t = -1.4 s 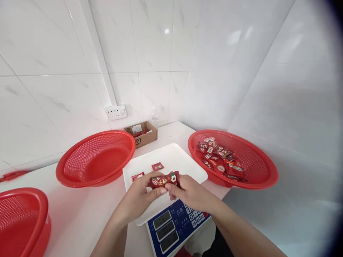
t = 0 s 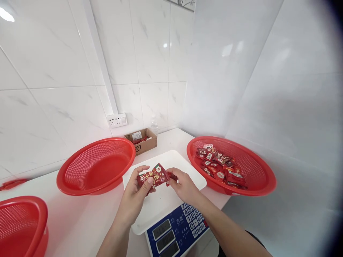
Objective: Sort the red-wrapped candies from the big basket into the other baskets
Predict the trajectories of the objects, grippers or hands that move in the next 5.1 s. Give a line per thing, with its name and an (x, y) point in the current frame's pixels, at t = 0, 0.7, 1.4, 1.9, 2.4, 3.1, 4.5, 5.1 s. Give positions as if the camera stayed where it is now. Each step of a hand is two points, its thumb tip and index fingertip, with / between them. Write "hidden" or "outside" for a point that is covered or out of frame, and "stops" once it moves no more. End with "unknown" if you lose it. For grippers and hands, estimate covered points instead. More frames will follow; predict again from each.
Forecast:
dark red flower-print packet: (152, 177) (159, 178) (169, 187) (135, 166) (141, 171) (145, 175) (127, 171) (128, 171)
small red candy with white label: (170, 176) (169, 189) (169, 189) (169, 189) (169, 189) (169, 189) (169, 189) (167, 186)
orange-red candy with gold lettering: hidden hidden hidden hidden hidden hidden (164, 162) (162, 178)
left hand: (151, 176)/(147, 169) (159, 179)/(155, 171) (168, 188)/(168, 189) (137, 170)/(136, 162) (145, 175)/(142, 163) (147, 176)/(147, 168) (130, 172)/(130, 166) (129, 171)/(129, 165)
right hand: (167, 178)/(163, 177) (173, 171)/(166, 176) (175, 186)/(174, 193) (206, 166)/(205, 164) unknown

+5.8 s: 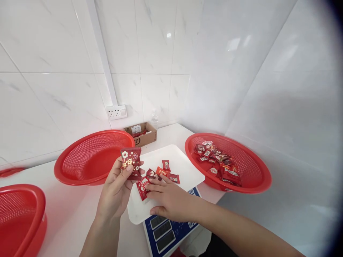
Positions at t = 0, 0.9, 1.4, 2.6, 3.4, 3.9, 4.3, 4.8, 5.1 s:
dark red flower-print packet: (131, 163) (133, 164) (134, 164) (135, 164) (135, 165) (136, 165) (136, 165) stops
red packet with white circle and edges: (143, 188) (161, 189) (162, 187) (162, 187) (162, 181) (166, 182) (162, 186) stops
maroon oblong candy: (152, 176) (154, 174) (154, 175) (154, 175) (156, 168) (156, 169) (152, 173) stops
orange-red candy with gold lettering: (162, 172) (162, 172) (162, 171) (162, 171) (165, 164) (163, 163) (161, 162) (161, 166) (162, 166)
left hand: (133, 164)/(133, 158) (134, 164)/(135, 157) (135, 163)/(136, 158) (137, 164)/(137, 158) (137, 164)/(137, 158) (137, 165)/(138, 158) (139, 165)/(139, 158) stops
right hand: (149, 214)/(142, 197) (162, 200)/(156, 184) (166, 176)/(163, 168) (177, 178)/(170, 173) (165, 186)/(159, 183) (164, 183)/(160, 173) (157, 182)/(155, 167) (167, 169)/(163, 162) (172, 175)/(167, 166)

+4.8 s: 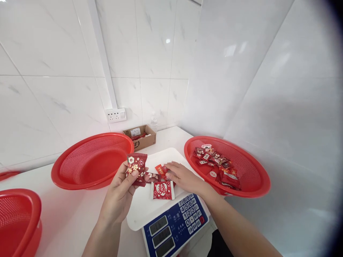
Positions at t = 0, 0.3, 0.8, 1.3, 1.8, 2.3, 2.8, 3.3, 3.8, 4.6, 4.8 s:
red packet with white circle and edges: (162, 190) (162, 190) (162, 190) (160, 197) (163, 187) stops
small dark red candy: hidden hidden hidden hidden hidden hidden hidden hidden (210, 152) (177, 169) (176, 170)
right hand: (166, 173)/(162, 166) (172, 179)/(166, 170) (169, 189)/(163, 183) (162, 202)/(155, 187) (175, 180)/(169, 169) (220, 170)/(220, 167) unknown

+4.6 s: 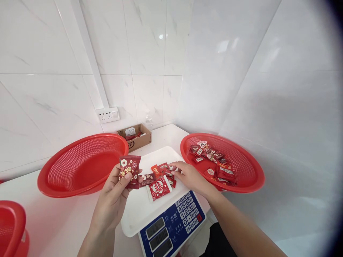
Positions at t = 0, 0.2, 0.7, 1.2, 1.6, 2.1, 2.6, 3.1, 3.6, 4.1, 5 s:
small dark red candy: (173, 168) (171, 170) (172, 172) (172, 166) (173, 167) (169, 173) (167, 172) (165, 174) (167, 172) stops
right hand: (173, 172)/(167, 166) (172, 173)/(167, 170) (170, 175)/(168, 174) (172, 168)/(168, 167) (171, 169)/(169, 166) (173, 171)/(166, 168) (171, 172)/(165, 173) (168, 177)/(161, 176) (167, 191)/(159, 189) (173, 183)/(166, 182) (165, 191)/(155, 192)

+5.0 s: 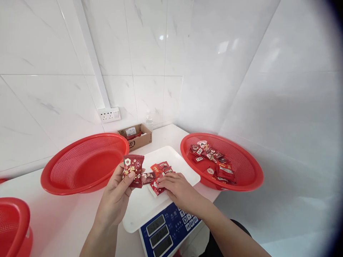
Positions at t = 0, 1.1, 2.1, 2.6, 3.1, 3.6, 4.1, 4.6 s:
dark red flower-print packet: (133, 171) (170, 199) (173, 210) (175, 209) (175, 205) hidden hidden hidden
red packet with white circle and edges: (158, 186) (162, 184) (162, 184) (162, 184) (162, 184) (164, 185) (165, 181) hidden
left hand: (136, 169)/(135, 161) (172, 202)/(171, 205) (178, 238)/(166, 224) (176, 225)/(158, 221) (173, 214)/(167, 216) (157, 190)/(160, 184) (163, 189)/(162, 171) (185, 184)/(179, 168)
right hand: (165, 189)/(156, 190) (164, 228)/(157, 203) (173, 227)/(166, 222) (175, 231)/(173, 227) (170, 212)/(170, 214) (205, 170)/(203, 160) (201, 177)/(194, 168) (200, 177)/(195, 168)

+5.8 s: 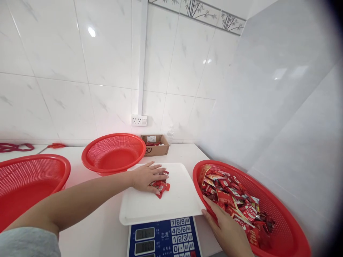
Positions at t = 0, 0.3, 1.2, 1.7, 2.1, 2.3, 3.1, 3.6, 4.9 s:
red packet with white circle and edges: hidden hidden (160, 182) (157, 175) (146, 162) (132, 150) hidden hidden hidden
small red candy with white label: (160, 190) hidden hidden (153, 197) stops
orange-red candy with gold lettering: (167, 187) (166, 186) (156, 198) (162, 194) stops
small red candy: (170, 178) (170, 178) (170, 178) (170, 178) (170, 178) (170, 178) (143, 176) (141, 169) hidden
left hand: (162, 194)/(169, 178) (170, 191)/(167, 174) (167, 188)/(169, 180) (159, 177)/(158, 171) (148, 163)/(148, 164) (133, 152)/(132, 150) (147, 180)/(148, 175) (144, 170)/(140, 173) (134, 158)/(132, 154)

